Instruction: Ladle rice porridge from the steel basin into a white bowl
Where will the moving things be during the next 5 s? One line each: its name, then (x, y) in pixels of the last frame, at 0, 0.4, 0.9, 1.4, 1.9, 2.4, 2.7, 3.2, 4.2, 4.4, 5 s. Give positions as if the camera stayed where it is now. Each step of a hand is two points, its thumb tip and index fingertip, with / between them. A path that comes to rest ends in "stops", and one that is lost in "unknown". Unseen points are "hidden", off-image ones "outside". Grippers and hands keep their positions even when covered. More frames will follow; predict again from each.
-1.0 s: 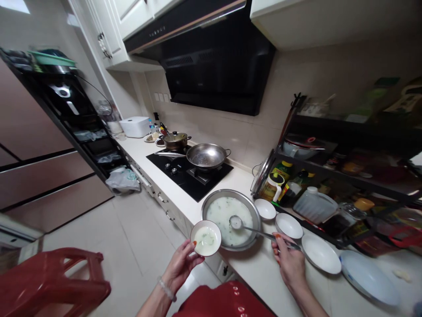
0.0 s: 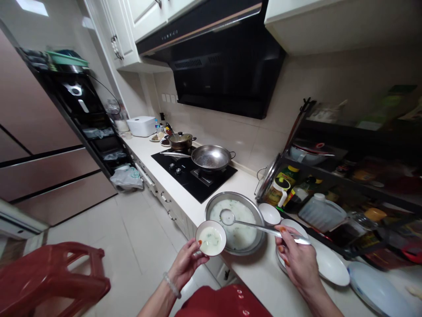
steel ladle: (257, 227) (246, 239) (256, 240) (261, 245) (266, 243) (268, 244) (267, 243) (267, 241) (254, 244) (250, 247) (267, 245)
right hand: (281, 228)/(278, 227) (261, 244)/(257, 240) (271, 254)/(267, 246) (272, 251)/(270, 247) (280, 246)/(278, 245) (282, 245)/(280, 245) (282, 245)/(280, 245) (282, 243)/(280, 243) (271, 246)/(267, 242) (264, 257)/(260, 250) (280, 252)/(275, 247)

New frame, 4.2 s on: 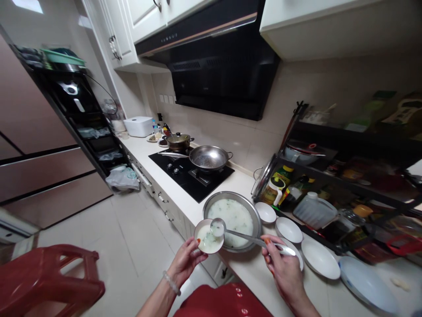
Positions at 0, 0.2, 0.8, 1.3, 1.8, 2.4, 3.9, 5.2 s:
steel ladle: (251, 239) (247, 242) (263, 240) (263, 245) (264, 243) (265, 245) (249, 242) (262, 246)
right hand: (266, 240)/(263, 237) (260, 250)/(256, 245) (274, 246)/(270, 242) (277, 247)/(275, 246) (279, 244)/(277, 244) (279, 245)/(277, 245) (264, 246)/(259, 242) (275, 248)/(273, 246)

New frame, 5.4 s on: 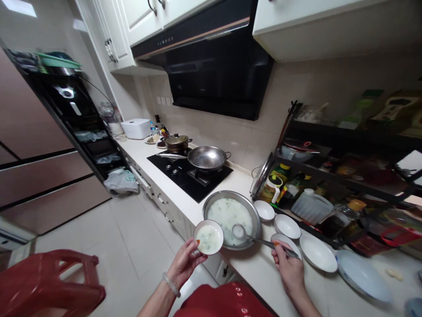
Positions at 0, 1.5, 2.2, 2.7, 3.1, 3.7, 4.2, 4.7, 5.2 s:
steel ladle: (262, 241) (262, 240) (252, 237) (248, 241) (261, 239) stops
right hand: (275, 242)/(274, 241) (276, 239)/(275, 239) (267, 240)/(264, 237) (263, 256)/(260, 249) (272, 244)/(270, 241) (275, 240)/(274, 240) stops

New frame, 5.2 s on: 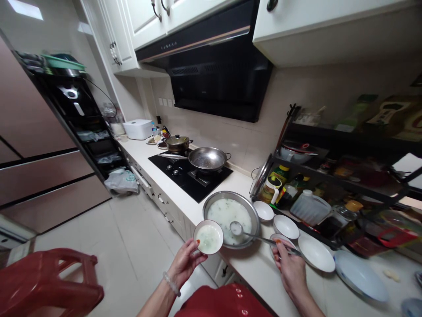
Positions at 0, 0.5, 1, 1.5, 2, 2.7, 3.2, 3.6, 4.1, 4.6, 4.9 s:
steel ladle: (262, 239) (260, 235) (253, 233) (249, 239) (255, 242) (260, 240) (262, 238) (264, 237) (262, 237) (261, 235) (257, 232)
right hand: (276, 238)/(275, 239) (274, 236)/(273, 236) (268, 234)/(265, 233) (264, 249)/(260, 243) (267, 244)/(264, 242) (273, 238)/(272, 239) (274, 237)/(273, 238) (275, 236)/(274, 237) (274, 237)/(273, 237) (274, 234)/(273, 235) (273, 233)/(270, 232)

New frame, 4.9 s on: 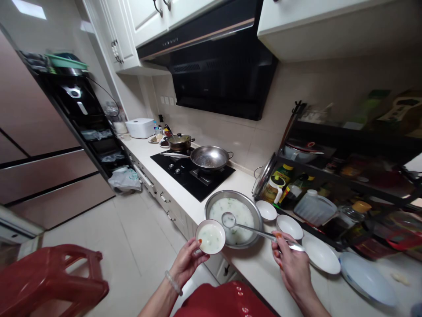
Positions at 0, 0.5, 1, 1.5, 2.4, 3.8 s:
steel ladle: (260, 232) (243, 243) (259, 238) (262, 238) stops
right hand: (276, 234)/(274, 233) (257, 254)/(253, 248) (269, 242)/(266, 239) (272, 239)/(271, 238) (275, 236)/(274, 237) (276, 238)/(275, 238)

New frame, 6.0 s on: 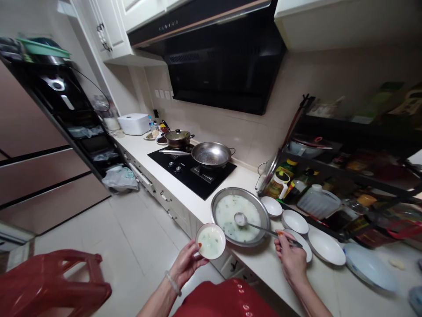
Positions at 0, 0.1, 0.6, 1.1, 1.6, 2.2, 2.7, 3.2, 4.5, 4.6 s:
small white bowl: (211, 241) (210, 242) (207, 241) (205, 239) stops
steel ladle: (266, 230) (264, 230) (257, 228) (237, 237) (240, 235) (247, 231) (253, 231) stops
left hand: (203, 244)/(199, 240) (202, 245)/(198, 240) (200, 244)/(195, 241) (198, 241)/(194, 239) (195, 239)/(193, 236) stops
right hand: (278, 232)/(277, 231) (276, 231)/(275, 230) (268, 229)/(269, 229) (247, 243)/(245, 239) (249, 245)/(247, 241) (256, 236)/(255, 234) (263, 233)/(263, 233) (267, 235)/(268, 235) (264, 233)/(265, 234) (263, 233)/(264, 233)

